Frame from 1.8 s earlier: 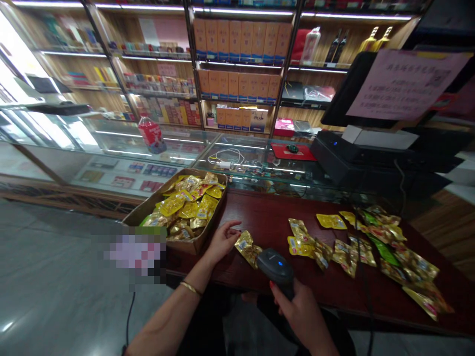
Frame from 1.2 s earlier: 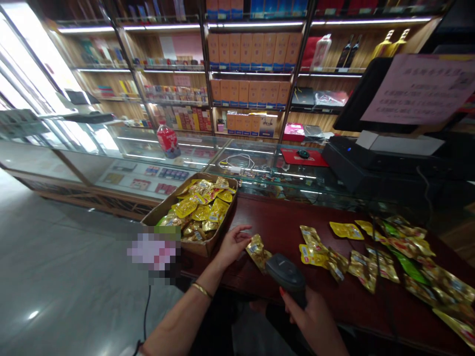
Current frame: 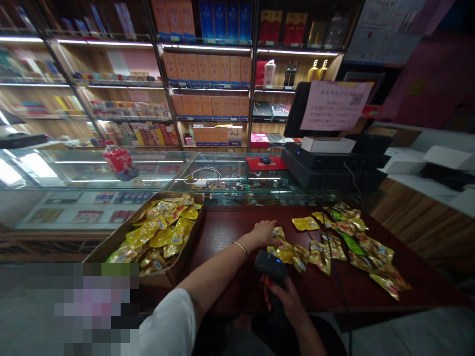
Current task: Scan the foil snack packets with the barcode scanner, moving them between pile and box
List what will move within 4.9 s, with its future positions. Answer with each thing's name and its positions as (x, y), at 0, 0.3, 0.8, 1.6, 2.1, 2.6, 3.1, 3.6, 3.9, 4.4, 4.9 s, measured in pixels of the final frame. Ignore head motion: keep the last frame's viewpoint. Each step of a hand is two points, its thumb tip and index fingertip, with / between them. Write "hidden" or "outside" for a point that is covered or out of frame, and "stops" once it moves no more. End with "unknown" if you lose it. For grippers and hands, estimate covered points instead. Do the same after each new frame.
black barcode scanner: (272, 270) (271, 271) (249, 278) (259, 269) (261, 272) (279, 278) (258, 272) (255, 273) (257, 273) (257, 271) (273, 277)
gold foil snack packet: (278, 235) (247, 248) (221, 259) (161, 245) hidden hidden hidden hidden hidden hidden hidden
yellow foil snack packet: (282, 253) (282, 253) (282, 253) (282, 253) (282, 253) (285, 257) (224, 234) (226, 235) (221, 236) (132, 231) hidden
left hand: (280, 245)/(277, 222) (246, 234)/(244, 233) (220, 240)/(216, 239) (146, 230)/(146, 226) (130, 234)/(133, 228) (278, 258)/(278, 252) (224, 241)/(227, 235) (223, 239)/(226, 233) (216, 240)/(220, 232) (134, 232)/(136, 228) (288, 269)/(297, 253)
right hand: (267, 280)/(262, 281) (267, 281)/(261, 282) (242, 290)/(247, 304) (252, 282)/(250, 283) (254, 284)/(252, 284) (269, 288)/(264, 286) (252, 284)/(250, 289) (247, 283)/(250, 301) (249, 285)/(252, 299) (251, 286)/(249, 291) (265, 287)/(260, 286)

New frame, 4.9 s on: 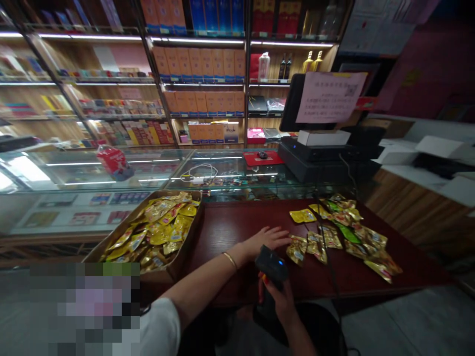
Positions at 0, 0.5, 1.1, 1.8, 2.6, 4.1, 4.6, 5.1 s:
black barcode scanner: (272, 268) (267, 266) (254, 270) (251, 269) (254, 268) (270, 268) (264, 267) (261, 270)
gold foil snack packet: (297, 248) (244, 242) (223, 241) (223, 235) hidden hidden hidden hidden
gold foil snack packet: (316, 246) (316, 246) (316, 246) (316, 246) (316, 246) hidden (231, 243) (225, 241)
left hand: (286, 261)/(295, 245) (243, 253)/(247, 243) (213, 248)/(221, 240) (211, 252)/(218, 236) (171, 228)/(177, 221) unknown
right hand: (265, 278)/(260, 277) (260, 275)/(255, 278) (247, 282)/(251, 295) (245, 281)/(250, 294) (248, 282)/(250, 292) (262, 278)/(259, 277) (256, 279)/(255, 279) (254, 282)/(253, 280)

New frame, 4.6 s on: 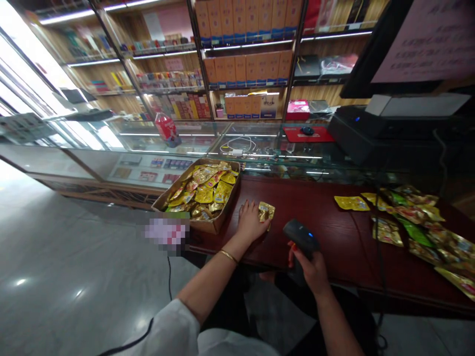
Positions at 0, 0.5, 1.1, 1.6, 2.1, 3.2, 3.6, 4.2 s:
black barcode scanner: (301, 238) (297, 240) (297, 240) (292, 238) (291, 236) (339, 237) (341, 238) (294, 240)
gold foil snack packet: (266, 212) (259, 210) (267, 226) (260, 218) (261, 211) hidden hidden hidden
yellow foil snack packet: (351, 203) (351, 203) (351, 203) (351, 203) (351, 203) (355, 198) (307, 206) (257, 214)
left hand: (270, 221)/(262, 207) (265, 217)/(263, 207) (272, 226)/(270, 215) (266, 218)/(263, 210) (262, 219)/(262, 208) (355, 200)/(349, 189) (302, 212)/(303, 204) (253, 204)/(251, 201)
right hand: (292, 246)/(289, 247) (290, 248)/(286, 247) (288, 250)/(285, 247) (284, 247)/(282, 250) (283, 243)/(284, 257) (335, 242)/(322, 245) (335, 243)/(324, 244) (290, 251)/(290, 254)

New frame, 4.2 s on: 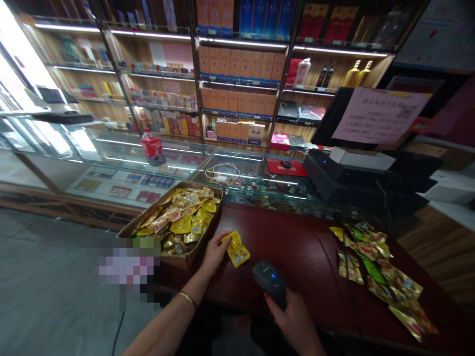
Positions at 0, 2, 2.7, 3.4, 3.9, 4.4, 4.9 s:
black barcode scanner: (270, 282) hidden (308, 273) (297, 278) (273, 307) (269, 302) (267, 299)
yellow foil snack packet: (341, 235) (341, 235) (341, 233) (252, 264) (238, 272) stops
left hand: (232, 238)/(231, 234) (197, 222)/(194, 209) (349, 254)/(353, 240) (255, 277)/(254, 254) (236, 287)/(245, 261) (235, 283)/(247, 262) (232, 279)/(244, 266)

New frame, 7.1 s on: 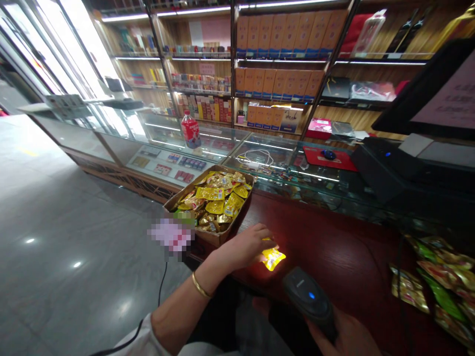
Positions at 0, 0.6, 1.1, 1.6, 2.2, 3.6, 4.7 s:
black barcode scanner: (310, 300) (304, 301) (289, 299) (295, 299) (299, 295) (302, 289) (298, 287)
yellow foil snack packet: (272, 257) (269, 262) (270, 271) (268, 267) (274, 263) (268, 266) (268, 263)
left hand: (269, 260)/(280, 251) (267, 263)/(280, 257) (274, 264)/(283, 268) (264, 266)/(280, 262) (268, 261)/(275, 254) (274, 246)/(270, 254) (271, 244)/(268, 262)
right hand: (310, 316)/(303, 312) (304, 319)/(295, 318) (293, 312)/(286, 309) (296, 314)/(289, 312) (303, 310)/(295, 302) (292, 301)/(289, 315) (288, 298)/(287, 315)

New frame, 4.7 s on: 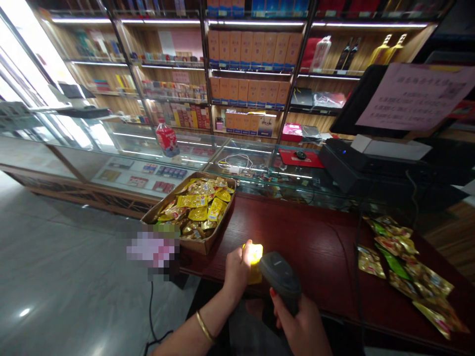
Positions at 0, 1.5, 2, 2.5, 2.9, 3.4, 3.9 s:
black barcode scanner: (281, 277) (281, 276) (276, 273) (279, 276) (288, 288) (279, 276) (282, 276)
yellow foil snack packet: (253, 261) (251, 258) (252, 256) (251, 261) (244, 255) (250, 251) (250, 231)
left hand: (254, 243)/(253, 261) (249, 241)/(252, 252) (250, 242)/(252, 255) (251, 240)/(256, 253) (244, 239)/(246, 247) (251, 257)/(245, 244) (253, 229)/(249, 225)
right hand: (272, 289)/(273, 306) (274, 288)/(276, 309) (270, 284)/(271, 305) (271, 286)/(271, 303) (280, 303)/(283, 329) (272, 295)/(278, 276) (277, 289)/(276, 280)

